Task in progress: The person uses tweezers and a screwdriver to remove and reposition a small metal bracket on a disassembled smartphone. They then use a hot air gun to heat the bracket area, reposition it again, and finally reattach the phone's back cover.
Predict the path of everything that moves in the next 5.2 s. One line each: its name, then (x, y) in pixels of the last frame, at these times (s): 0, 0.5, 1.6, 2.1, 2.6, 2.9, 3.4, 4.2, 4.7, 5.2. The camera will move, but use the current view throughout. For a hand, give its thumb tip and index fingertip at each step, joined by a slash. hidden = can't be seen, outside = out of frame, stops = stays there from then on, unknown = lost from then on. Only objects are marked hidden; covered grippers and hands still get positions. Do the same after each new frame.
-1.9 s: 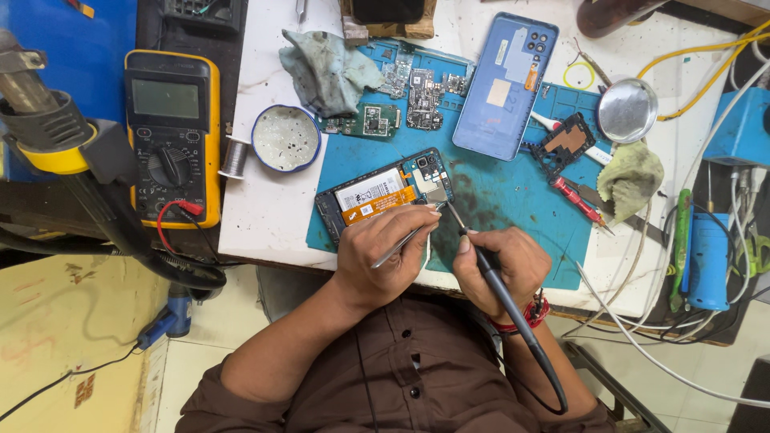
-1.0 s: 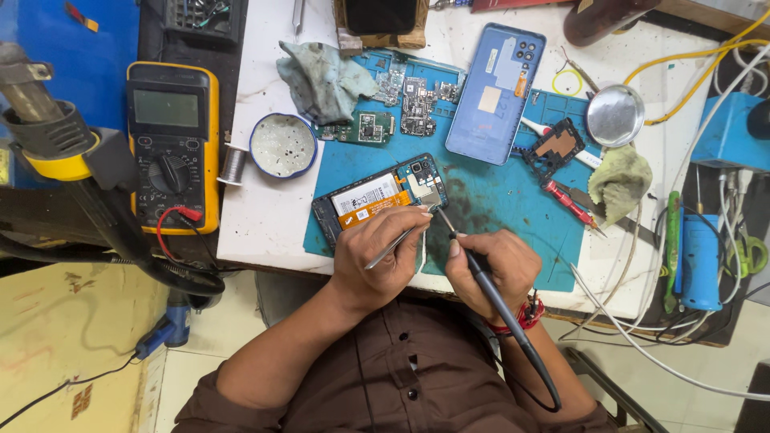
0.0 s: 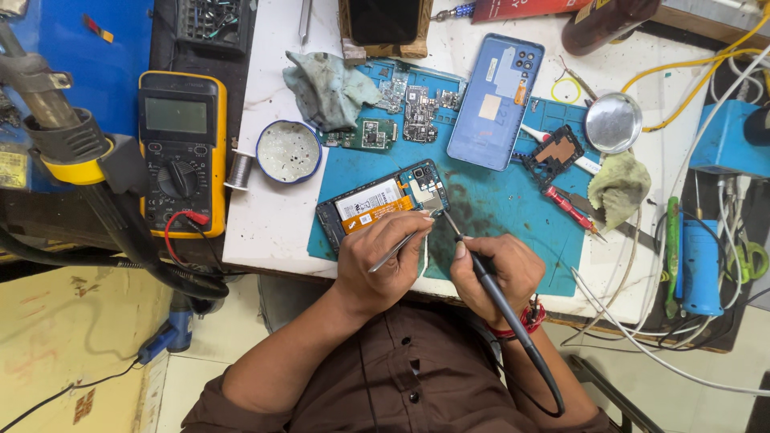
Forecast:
black soldering iron: (487, 283) (487, 282) (463, 285) (291, 126) outside outside stops
metal tweezers: (399, 247) (399, 246) (333, 281) (289, 366) (319, 309) (407, 268) (518, 264) (499, 245) stops
left hand: (424, 229)/(424, 220) (424, 229)/(423, 219) (366, 263)/(355, 250) (321, 364)/(324, 348) (341, 310)/(351, 307) (401, 299)/(400, 292) (400, 239)/(386, 210) (404, 232)/(384, 187) stops
right hand: (461, 245)/(471, 246) (461, 246)/(471, 244) (422, 226)/(442, 223) unknown

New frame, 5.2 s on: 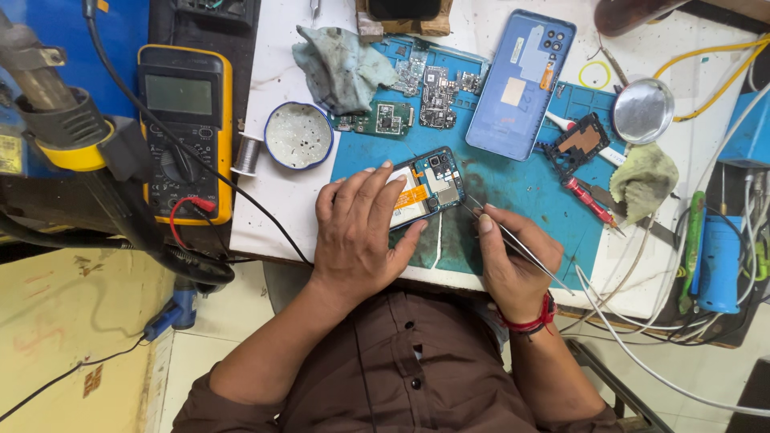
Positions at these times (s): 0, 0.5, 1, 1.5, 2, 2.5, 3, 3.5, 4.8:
metal tweezers: (516, 244) (524, 249) (543, 259) (600, 185) (532, 240) (527, 241) (510, 225) (484, 204) (487, 200)
disassembled smartphone: (401, 192) (401, 192) (415, 203) (418, 209) (398, 201) (407, 199) (405, 201) (401, 200) (408, 198)
black motherboard cover bracket: (576, 144) (576, 144) (576, 144) (576, 149) (516, 225) (489, 230) (471, 217) (451, 200) (454, 199)
left hand: (420, 224)/(399, 177) (425, 226)/(423, 175) (435, 242)/(446, 192) (436, 243)/(452, 195) (427, 242)/(423, 173) (426, 233)/(415, 180) (407, 222)/(410, 179) (395, 215)/(406, 179) (419, 235)/(424, 204)
right hand: (488, 219)/(489, 207) (492, 225)/(498, 209) (516, 233)/(521, 207) (551, 160)/(608, 133) (518, 215)/(529, 212) (475, 260)/(505, 219) (460, 250)/(493, 201) (449, 235)/(463, 189) (451, 233)/(466, 188)

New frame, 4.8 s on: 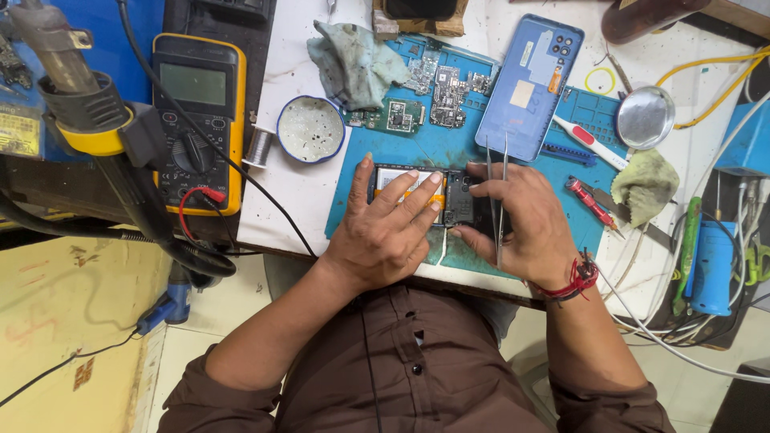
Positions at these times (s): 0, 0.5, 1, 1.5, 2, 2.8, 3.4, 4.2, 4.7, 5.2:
metal tweezers: (498, 201) (497, 202) (488, 197) (516, 216) (512, 217) (695, 179) stops
disassembled smartphone: (416, 197) (416, 198) (415, 195) (418, 197) (418, 200) (419, 205) (412, 208) (417, 209) stops
red precision screwdriver: (593, 204) (593, 204) (593, 204) (593, 204) (593, 204) (590, 214) (522, 226) (521, 240) (543, 174) (547, 187)
left hand: (426, 234)/(432, 204) (426, 234)/(432, 204) (440, 241)/(445, 205) (450, 260)/(449, 204) (457, 264)/(452, 204) (427, 240)/(430, 162) (454, 276)/(465, 221) (459, 268)/(468, 222) (458, 227)/(450, 194) (453, 223)/(448, 198)
right hand: (458, 233)/(476, 189) (456, 234)/(476, 190) (458, 232)/(467, 187) (470, 230)/(491, 200) (469, 228)/(485, 194) (583, 217)/(595, 210) (519, 234)/(521, 216) (508, 241)/(511, 225) (521, 171)/(584, 151) (531, 185)/(594, 174)

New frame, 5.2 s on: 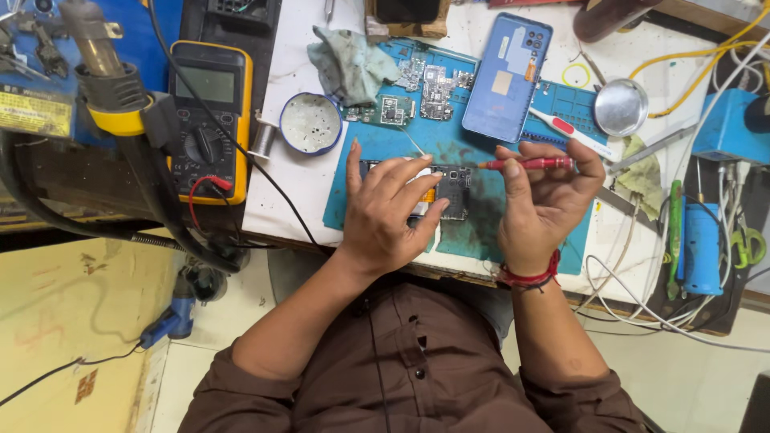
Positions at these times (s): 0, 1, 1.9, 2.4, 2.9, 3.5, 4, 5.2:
red precision screwdriver: (526, 164) (489, 200) (499, 181) (491, 186) (490, 185) (548, 155) (545, 154) (520, 189)
left hand: (443, 204)/(437, 179) (448, 207)/(444, 196) (457, 224)/(447, 195) (455, 226)/(446, 196) (455, 227)/(446, 197) (455, 226)/(446, 199) (457, 222)/(446, 199) (448, 211)/(442, 192)
right hand: (512, 164)/(566, 148) (491, 207)/(533, 177) (481, 182)/(496, 162) (487, 182)/(516, 181) (484, 191)/(511, 188) (527, 160)/(541, 149) (550, 155)/(573, 146) (534, 186)/(559, 166)

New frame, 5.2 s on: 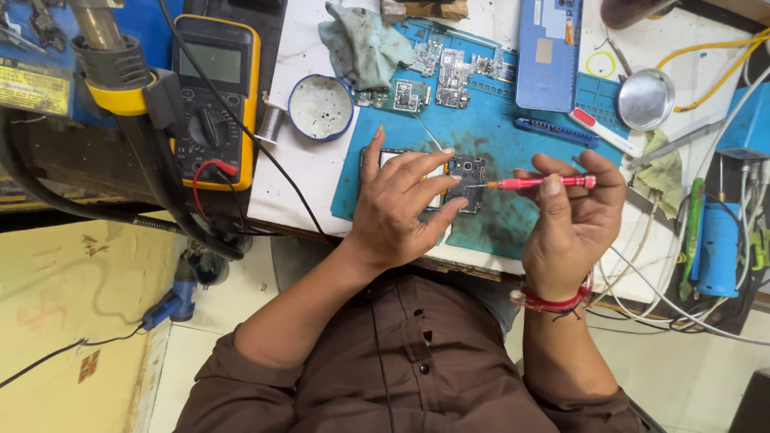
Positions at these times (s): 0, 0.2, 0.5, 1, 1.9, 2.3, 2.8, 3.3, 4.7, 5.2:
red precision screwdriver: (538, 183) (527, 189) (524, 197) (525, 209) (507, 213) (500, 210) (497, 213) (497, 210) (508, 108) (516, 181)
left hand: (460, 203)/(454, 183) (457, 202)/(453, 193) (453, 202)/(452, 195) (472, 229)/(464, 200) (467, 224)/(463, 194) (466, 222)/(462, 195) (467, 222)/(463, 195) (468, 220)/(464, 194) (456, 194)/(443, 157) (452, 187)/(444, 171)
right hand: (553, 180)/(582, 159) (540, 187)/(569, 166) (528, 200)/(560, 176) (525, 215)/(545, 183) (502, 223)/(528, 217) (492, 219)/(522, 219) (495, 219)/(524, 219) (495, 219)/(535, 221) (506, 110)/(530, 93) (522, 188)/(556, 174)

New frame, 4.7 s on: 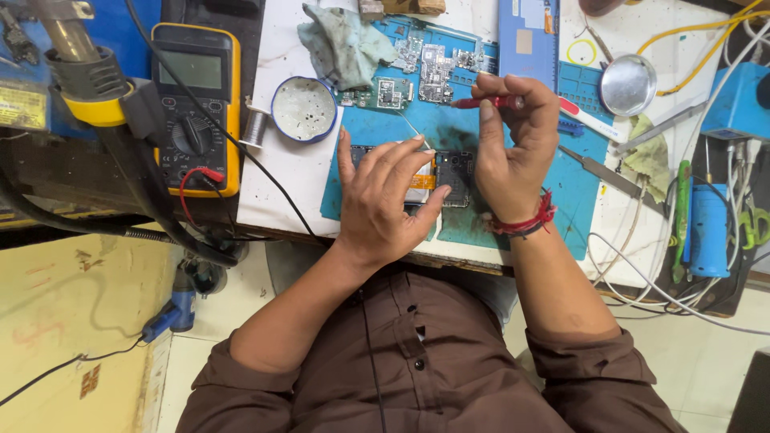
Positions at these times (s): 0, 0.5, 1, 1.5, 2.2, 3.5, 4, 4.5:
red precision screwdriver: (488, 102) (500, 173) (496, 180) (484, 157) (462, 144) (453, 146) (524, 97) (490, 112)
left hand: (443, 190)/(427, 154) (438, 183)/(429, 167) (438, 187)/(435, 179) (458, 208)/(430, 139) (461, 209)/(425, 132) (458, 207)/(423, 132) (458, 208)/(426, 133) (454, 201)/(426, 139)
right hand: (487, 105)/(509, 86) (507, 180)/(538, 164) (494, 188)/(526, 161) (490, 163)/(500, 133) (458, 148)/(462, 126) (446, 145)/(476, 142) (497, 103)/(512, 94) (486, 111)/(496, 100)

